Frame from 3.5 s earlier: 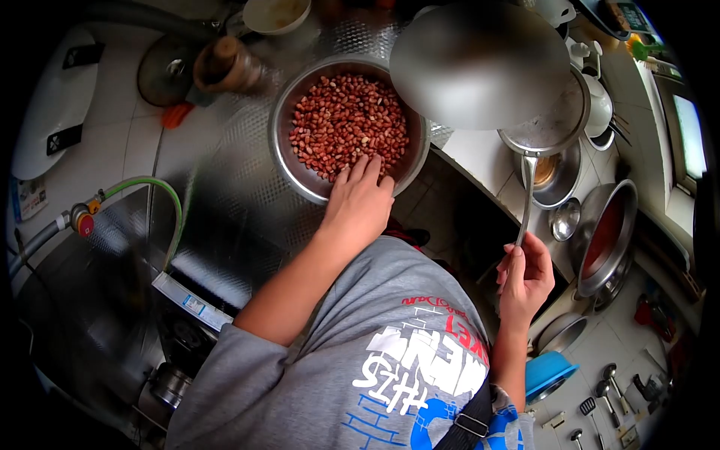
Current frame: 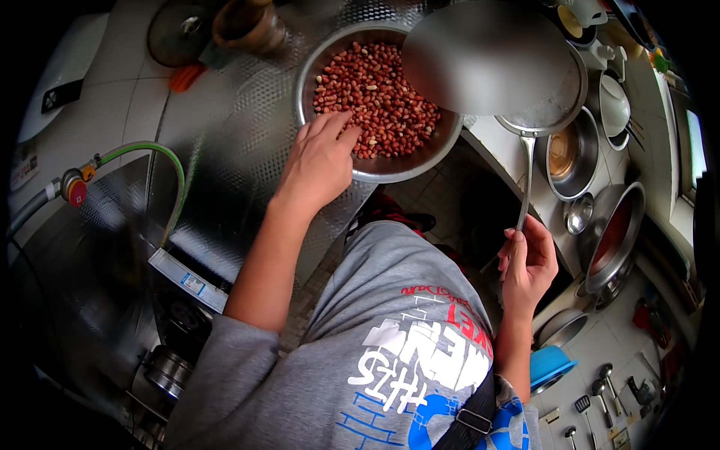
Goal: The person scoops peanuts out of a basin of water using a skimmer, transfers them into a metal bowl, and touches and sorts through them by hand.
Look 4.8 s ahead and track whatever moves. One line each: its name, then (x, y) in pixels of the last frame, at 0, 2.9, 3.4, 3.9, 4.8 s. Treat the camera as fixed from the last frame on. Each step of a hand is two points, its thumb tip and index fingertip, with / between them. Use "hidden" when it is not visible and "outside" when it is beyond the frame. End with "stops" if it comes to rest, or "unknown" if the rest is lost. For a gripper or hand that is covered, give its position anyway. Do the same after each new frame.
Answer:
metal mesh skimmer: hidden (536, 141) (532, 140) (591, 102) (553, 92)
left hand: (346, 149)/(355, 136) (376, 137)/(373, 131) (389, 150)/(408, 145) (498, 240)/(499, 223) (401, 130)/(388, 97)

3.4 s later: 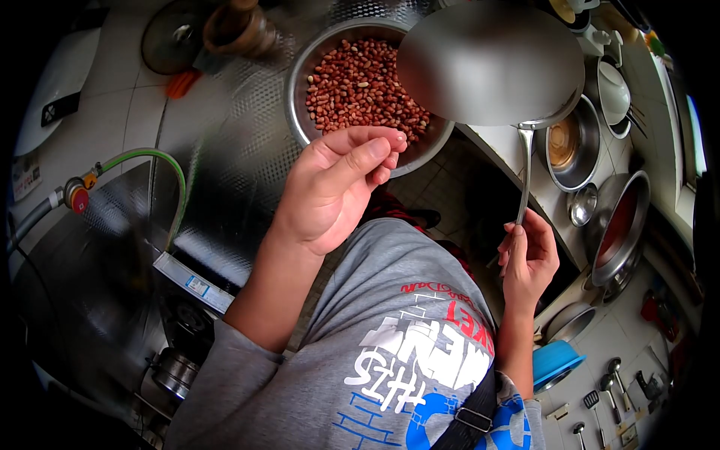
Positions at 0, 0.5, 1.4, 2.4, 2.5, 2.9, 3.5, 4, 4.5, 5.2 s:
metal mesh skimmer: (528, 128) (586, 85) (546, 78) (567, 102) (574, 112) (603, 173) (620, 274) (623, 277) (627, 259) (630, 243)
left hand: (373, 144)/(392, 138) (498, 233)/(498, 216) (394, 126)/(378, 92) (441, 225)/(434, 221) (446, 232)/(447, 219) (486, 270)/(518, 234) (546, 317)/(570, 303) (588, 287)/(598, 284) (622, 250)/(625, 251) (617, 254)/(620, 253)
right hand: (518, 225)/(521, 210) (534, 242)/(540, 222) (520, 231)/(524, 214) (531, 245)/(536, 229) (534, 250)/(539, 234) (550, 281)/(556, 266) (569, 325)/(574, 317) (584, 314)/(590, 307) (603, 297)/(605, 292) (609, 276)/(612, 271)

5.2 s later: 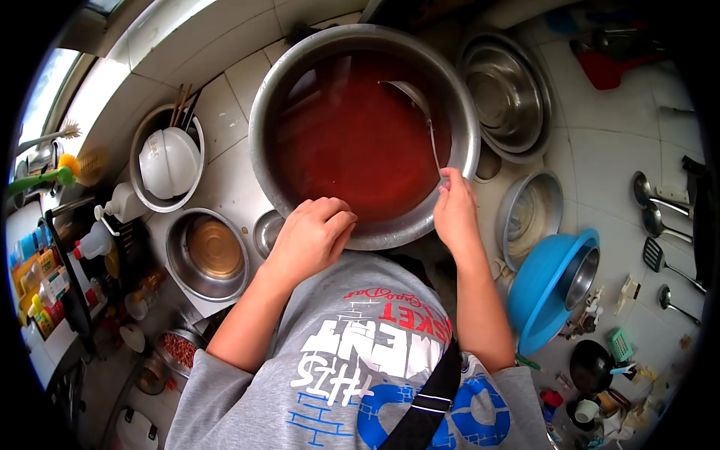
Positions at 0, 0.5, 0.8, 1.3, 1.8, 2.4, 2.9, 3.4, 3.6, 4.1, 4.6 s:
metal mesh skimmer: (417, 105) (417, 105) (424, 115) (346, 155) (386, 101) (331, 161) (302, 158) (366, 187) (412, 154) (364, 108) (322, 169)
left hand: (348, 228)/(351, 220) (351, 229)/(352, 223) (345, 231)/(346, 225) (336, 232)/(337, 225) (330, 234)/(331, 227) (325, 238)/(327, 231) (332, 240)/(332, 233) (328, 241)/(330, 234) stops
right hand: (445, 188)/(444, 174) (459, 198)/(456, 183) (457, 197)/(454, 182) (405, 232)/(396, 219) (428, 186)/(423, 172) (390, 231)/(382, 219) (360, 224)/(350, 218) (421, 254)/(413, 247) (450, 219)/(444, 216) (404, 180)/(400, 168) (395, 235)/(387, 225)

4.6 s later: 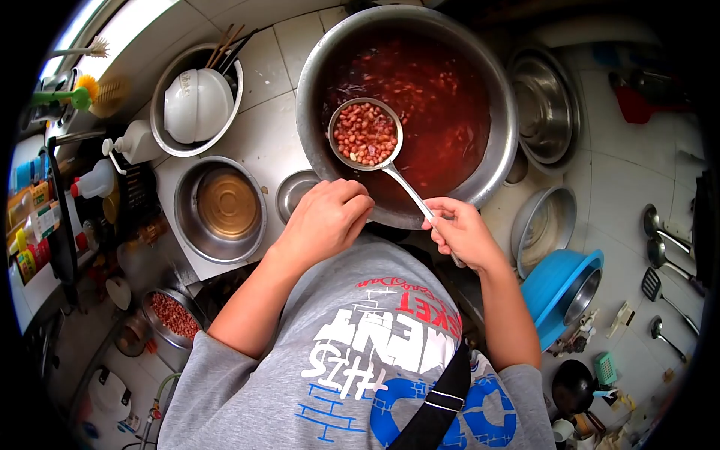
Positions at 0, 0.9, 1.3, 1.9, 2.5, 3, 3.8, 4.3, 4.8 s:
metal mesh skimmer: (368, 137) (418, 107) (368, 127) (447, 103) (448, 136) (436, 204) (159, 341) (140, 331) (143, 331)
scoop of red peanuts: (364, 134) (409, 104) (366, 123) (446, 98) (447, 132) (435, 200) (157, 341) (139, 331) (144, 334)
left hand: (365, 212)/(366, 205) (368, 213)/(369, 208) (369, 210)/(370, 202) (378, 203)/(383, 197) (372, 225)/(376, 221) (339, 326)/(342, 326) (195, 369)/(193, 369) (175, 358)/(174, 356) (179, 354)/(178, 352)
right hand: (431, 217)/(423, 206) (445, 186)/(442, 171) (427, 217)/(416, 202) (496, 235)/(488, 211) (474, 242)/(470, 225) (463, 299)/(460, 279) (223, 373)/(211, 366) (192, 364)/(173, 359) (193, 367)/(176, 362)

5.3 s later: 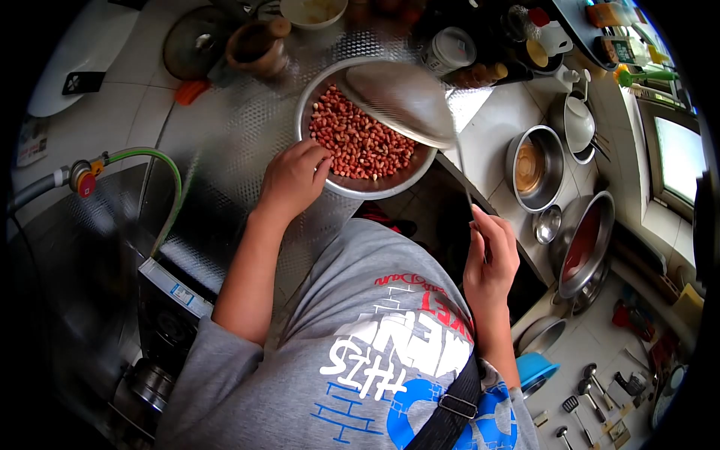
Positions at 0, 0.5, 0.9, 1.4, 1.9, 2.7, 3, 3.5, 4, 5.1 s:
metal mesh skimmer: (403, 106) (422, 102) (417, 114) (427, 105) (468, 111) (477, 93) (471, 90) (464, 90) (471, 94) (483, 106)
left hand: (325, 161)/(324, 156) (328, 162)/(326, 157) (342, 164)/(342, 159) (373, 153)/(372, 151) (373, 183)/(372, 172) (341, 155)/(341, 131) (365, 184)/(367, 173) (372, 128)/(380, 108) (344, 181)/(346, 158) (385, 225)/(385, 207)
right hand: (478, 231)/(476, 208) (462, 234)/(458, 212) (457, 240)/(452, 219) (475, 238)/(478, 217) (482, 242)/(488, 223) (481, 236)/(487, 215) (479, 233)/(484, 212) (475, 233)/(479, 211) (479, 233)/(484, 212) (485, 244)/(487, 222)

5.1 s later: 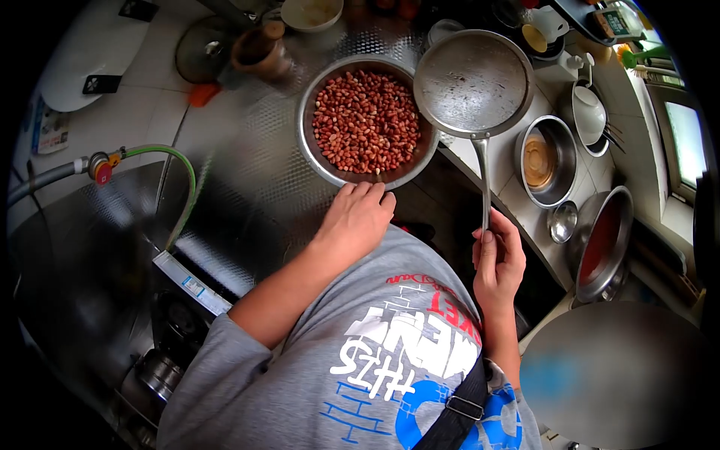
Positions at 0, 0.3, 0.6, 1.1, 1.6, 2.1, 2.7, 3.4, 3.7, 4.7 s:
metal mesh skimmer: (474, 89) (534, 124) (581, 182) (614, 294) (612, 282) (617, 241) (613, 268) (597, 241) (608, 225) (604, 236)
scoop of red peanuts: hidden hidden hidden hidden hidden hidden hidden (595, 237) (609, 223) (603, 233)
left hand: (385, 217)/(384, 199) (409, 236)/(407, 218) (456, 264)/(457, 249) (524, 292)/(532, 281) (576, 285)/(579, 279) (593, 261)/(595, 257) (596, 263)/(597, 260) (598, 253)/(599, 249) stops
right hand: (486, 234)/(487, 210) (515, 255)/(522, 234) (542, 285)/(550, 268) (569, 323)/(572, 317) (589, 313)/(590, 311) (597, 277)/(596, 275) (596, 303)/(597, 300) (589, 288)/(584, 283) (597, 271)/(594, 265) (589, 276)/(586, 271)

